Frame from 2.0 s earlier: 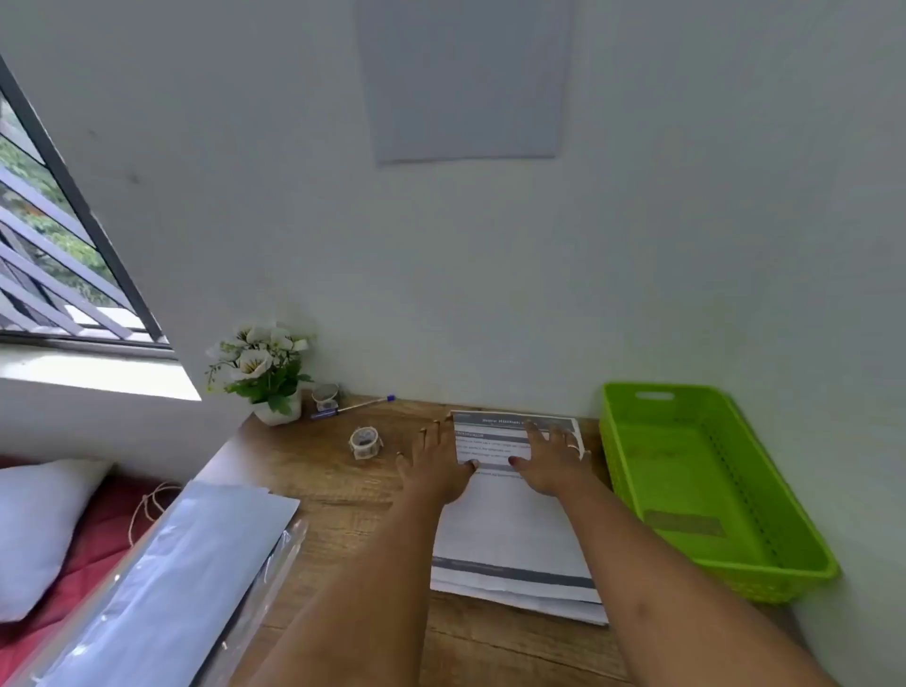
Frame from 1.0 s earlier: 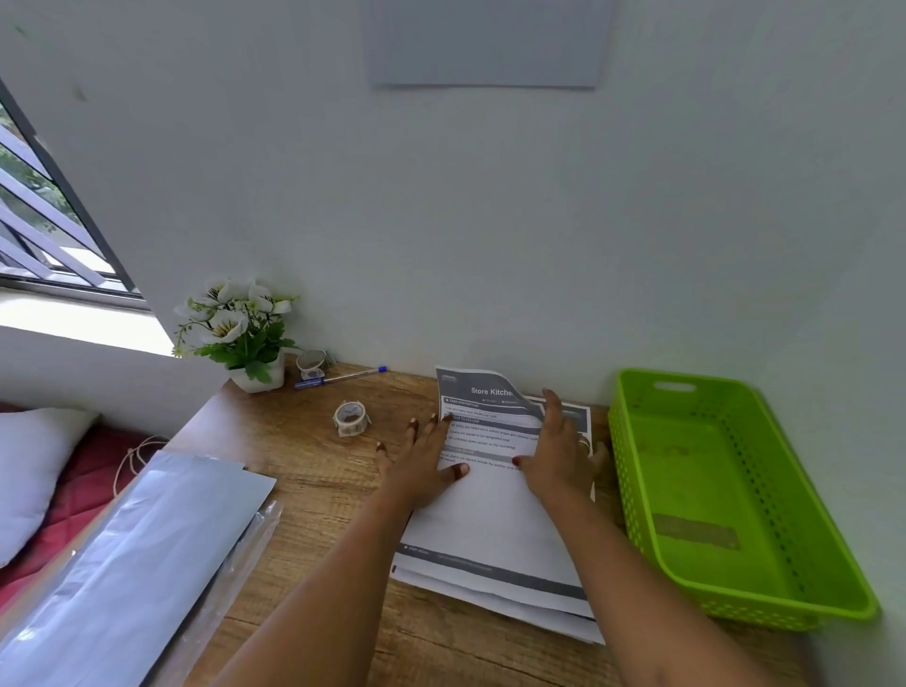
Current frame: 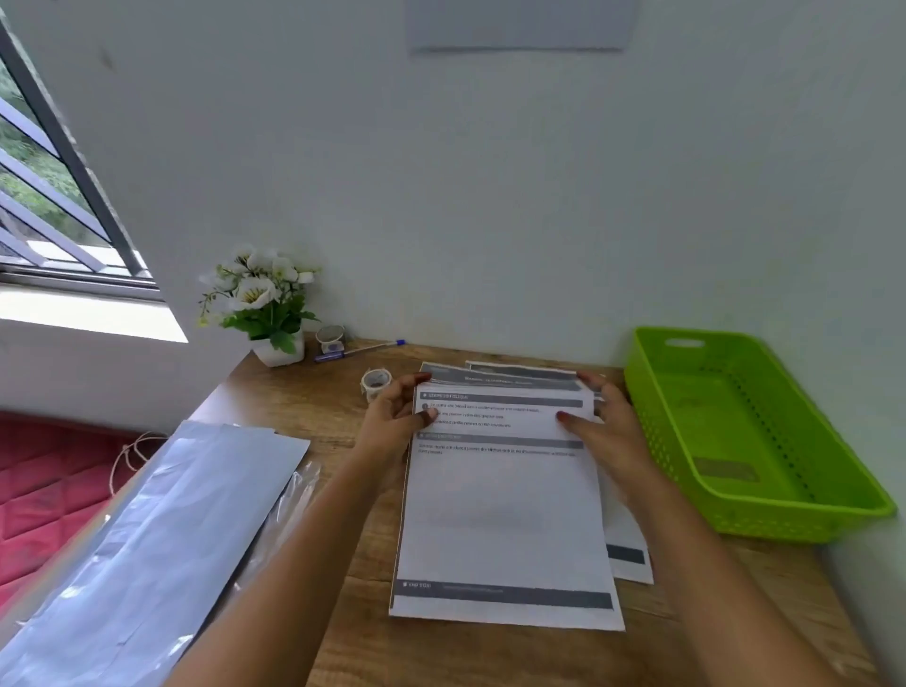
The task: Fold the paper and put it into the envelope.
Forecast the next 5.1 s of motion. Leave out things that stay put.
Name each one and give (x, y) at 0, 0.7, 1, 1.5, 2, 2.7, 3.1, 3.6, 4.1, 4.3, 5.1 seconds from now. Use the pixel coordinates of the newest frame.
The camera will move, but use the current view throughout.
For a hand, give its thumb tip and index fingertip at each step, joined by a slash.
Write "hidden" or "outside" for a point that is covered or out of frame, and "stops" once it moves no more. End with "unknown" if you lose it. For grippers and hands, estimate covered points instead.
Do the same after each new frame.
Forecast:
printed paper sheet: (504, 489) (502, 578) (504, 643) (505, 606) (516, 624) (508, 606) (523, 576) (514, 573) (509, 532) (509, 531) (518, 525)
left hand: (434, 413)/(431, 378) (432, 463)/(431, 456) (438, 502)/(438, 489) (456, 450)/(463, 439) (482, 469)/(479, 460) (428, 453)/(437, 457) (447, 472)/(415, 424) (412, 445)/(434, 451) (435, 467)/(422, 426) (441, 471)/(423, 428) (438, 472)/(442, 471)
right hand: (555, 415)/(579, 370) (575, 490)/(594, 438) (583, 548)/(607, 496) (550, 498)/(571, 447) (527, 476)/(528, 466) (614, 487)/(613, 469) (618, 477)/(625, 458) (608, 486)/(605, 490) (616, 466)/(619, 431) (593, 490)/(619, 443) (627, 500)/(598, 491)

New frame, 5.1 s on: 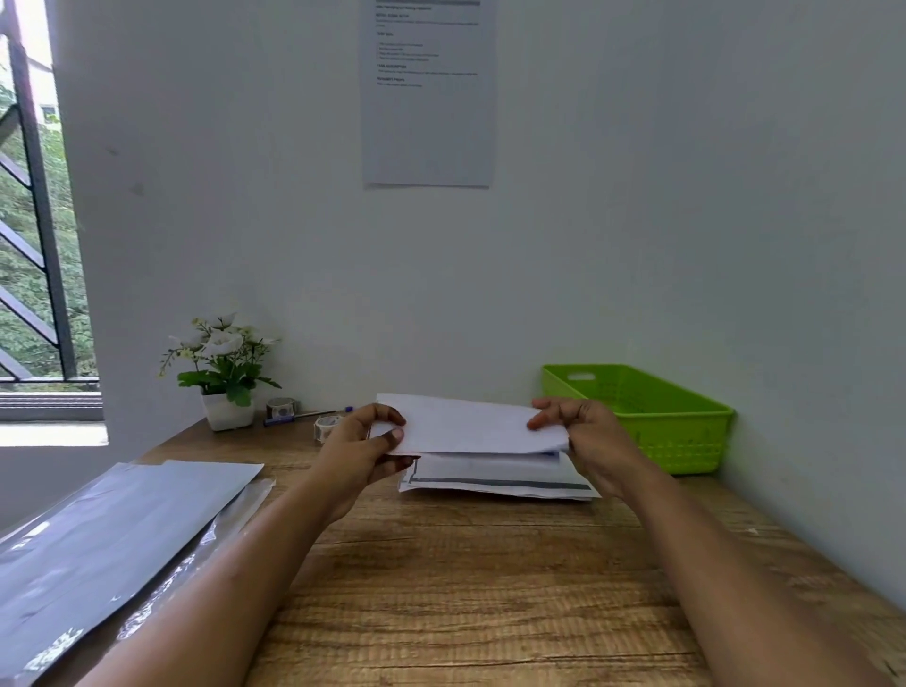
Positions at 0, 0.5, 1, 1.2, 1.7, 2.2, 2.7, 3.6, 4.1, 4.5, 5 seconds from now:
printed paper sheet: (473, 426) (465, 415) (458, 447) (448, 440) (481, 409) (456, 425) (481, 436) (630, 532) (593, 498) (608, 501) (668, 530)
left hand: (399, 432)/(404, 424) (404, 428)/(425, 431) (424, 423)/(434, 439) (398, 437)/(405, 449) (355, 423)/(359, 423) (409, 433)/(432, 418) (426, 447)/(480, 423) (507, 522)/(516, 491) (500, 526)/(499, 492) (499, 527)/(499, 499) (334, 463)/(332, 424)
right hand: (559, 438)/(533, 424) (511, 408)/(508, 407) (496, 434)/(488, 443) (508, 429)/(492, 434) (561, 402)/(550, 408) (521, 405)/(506, 410) (531, 400)/(519, 424) (642, 490)/(626, 478) (585, 516)/(586, 491) (613, 504)/(597, 493) (383, 505)/(371, 479)

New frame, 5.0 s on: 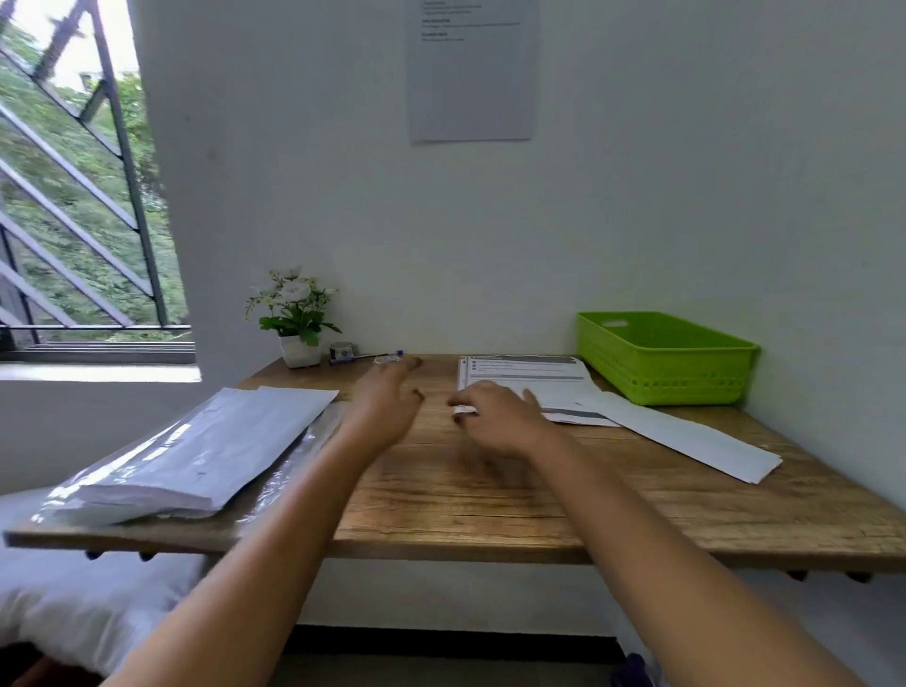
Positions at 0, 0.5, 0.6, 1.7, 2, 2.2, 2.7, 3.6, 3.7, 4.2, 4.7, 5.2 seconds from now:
printed paper sheet: (679, 435) (679, 435) (679, 435) (679, 435) (679, 435) (679, 435) (679, 435) (626, 408) (616, 401) (573, 384) (581, 391) (570, 419)
white envelope: (226, 439) (245, 433) (248, 429) (497, 369) (495, 381) (496, 381) (498, 378) (509, 380) (510, 379) (498, 364) (500, 370) (496, 364)
left hand: (404, 382)/(399, 353) (256, 437)/(204, 402) (257, 434)/(209, 401) (492, 402)/(475, 354) (495, 418)/(479, 370) (491, 408)/(484, 377) (481, 379)/(481, 383) (499, 401)/(508, 393) (501, 403)/(508, 393) (486, 403)/(496, 384) (476, 396)/(508, 390) (493, 391)/(520, 383)
right hand: (446, 414)/(433, 396) (263, 458)/(275, 441) (265, 459)/(278, 440) (508, 395)/(517, 358) (520, 401)/(517, 374) (527, 387)/(516, 381) (557, 382)/(561, 376) (600, 367)/(601, 370) (589, 359)/(585, 362) (535, 398)/(525, 388) (545, 396)/(564, 394) (531, 377)/(560, 378)

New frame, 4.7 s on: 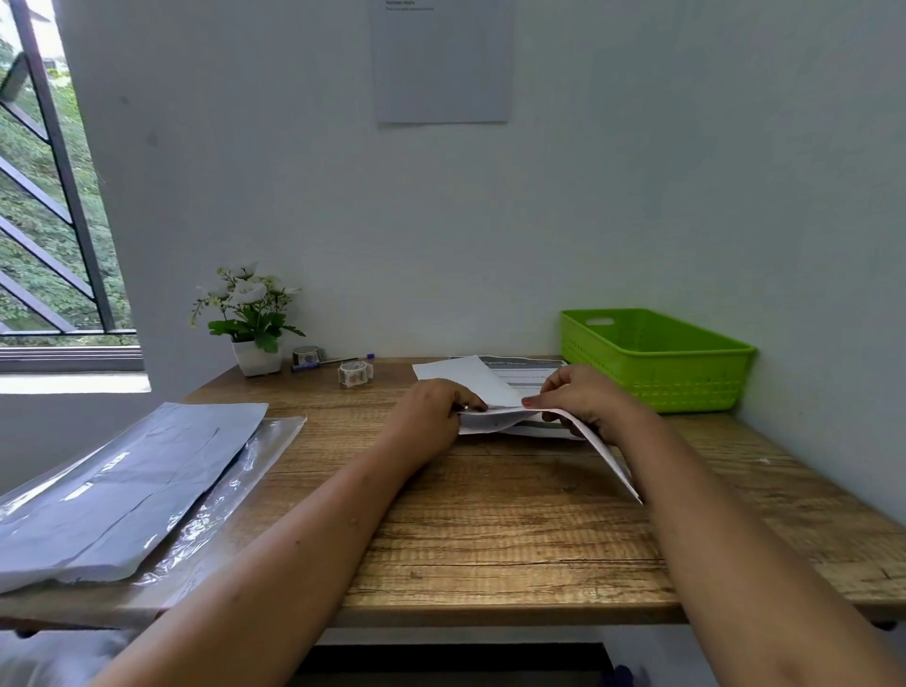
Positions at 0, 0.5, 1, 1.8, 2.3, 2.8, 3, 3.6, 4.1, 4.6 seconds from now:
printed paper sheet: (559, 416) (547, 450) (532, 410) (478, 392) hidden hidden hidden hidden hidden hidden
white envelope: (471, 381) (466, 375) (480, 370) (473, 380) (499, 407) (498, 384) (479, 387) (475, 377) (464, 380) (477, 376)
left hand: (446, 410)/(482, 401) (464, 404)/(495, 394) (457, 391)/(478, 377) (448, 383)/(477, 374) (490, 396)/(509, 395) (459, 386)/(483, 378) (435, 376)/(466, 375) (465, 378)/(463, 395) (446, 359)/(452, 375) (462, 381)/(466, 375)
right hand: (522, 407)/(544, 405) (507, 387)/(539, 387) (542, 410)/(537, 394) (486, 397)/(486, 393) (512, 389)/(515, 378) (487, 395)/(499, 372) (480, 423)/(483, 390) (505, 376)/(492, 367) (487, 379)/(481, 377) (498, 376)/(502, 380)

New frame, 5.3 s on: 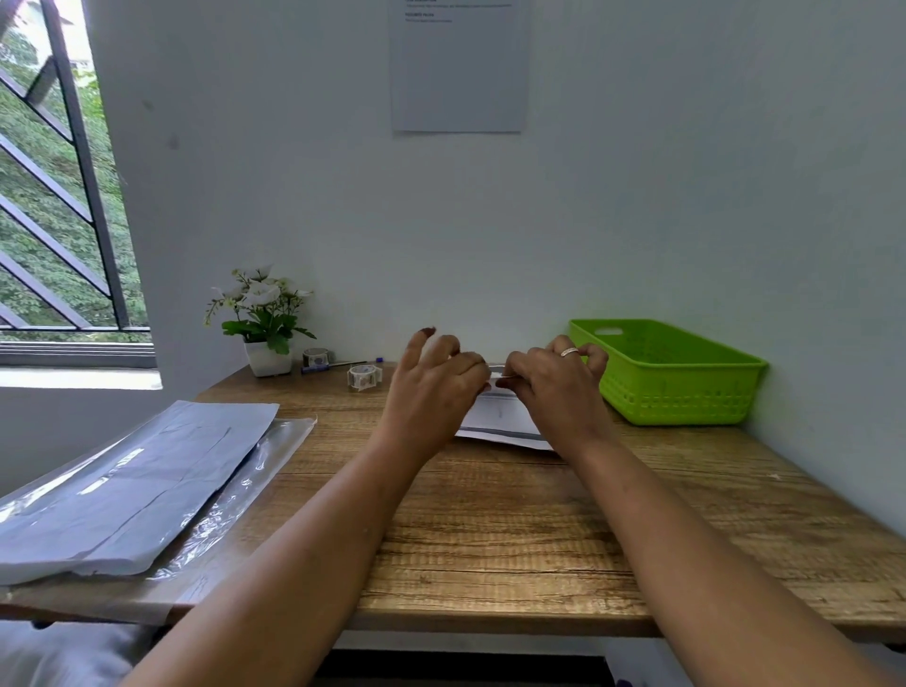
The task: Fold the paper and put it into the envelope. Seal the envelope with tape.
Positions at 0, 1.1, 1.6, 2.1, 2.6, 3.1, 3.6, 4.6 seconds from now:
white envelope: (494, 378) (476, 367) (496, 368) (465, 333) (472, 403) (465, 434) (478, 431) (478, 431)
left hand: (476, 378)/(475, 378) (449, 371)/(445, 376) (465, 373)/(476, 367) (357, 339)/(366, 333) (378, 393)/(364, 395) (357, 409)/(355, 386) (306, 388)/(310, 364) (354, 383)/(331, 358)
right hand: (511, 378)/(518, 384) (502, 369)/(513, 377) (494, 363)/(514, 367) (524, 352)/(588, 327) (573, 387)/(581, 390) (560, 418)/(573, 415) (473, 374)/(463, 374) (372, 363)/(364, 363)

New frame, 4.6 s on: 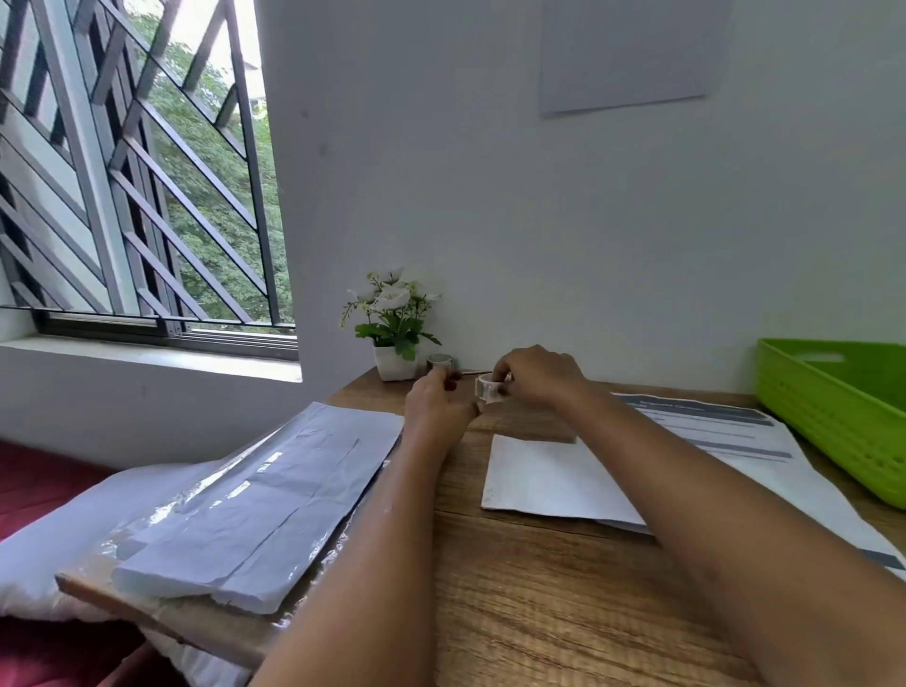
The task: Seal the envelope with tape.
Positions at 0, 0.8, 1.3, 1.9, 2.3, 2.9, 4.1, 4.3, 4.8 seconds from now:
small patterned tape roll: (490, 388) (644, 415) (649, 425) (641, 421) (573, 413) (509, 404) (525, 402) stops
piece of patterned tape: hidden hidden hidden (673, 416) (679, 410) (694, 438) (741, 472) (738, 471) hidden
left hand: (484, 402)/(460, 372) (637, 418)/(647, 402) (644, 431)/(655, 407) (633, 426)/(640, 404) (582, 421)/(571, 397) (512, 410)/(498, 388) (740, 489)/(727, 437) (739, 490)/(722, 445) (734, 488)/(708, 468)
right hand: (504, 380)/(494, 378) (657, 419)/(656, 387) (653, 428)/(653, 391) (658, 421)/(666, 411) (687, 410)/(690, 412) (705, 423)/(689, 423) (747, 460)/(729, 462) (748, 461)/(729, 456) (747, 463)/(725, 443)

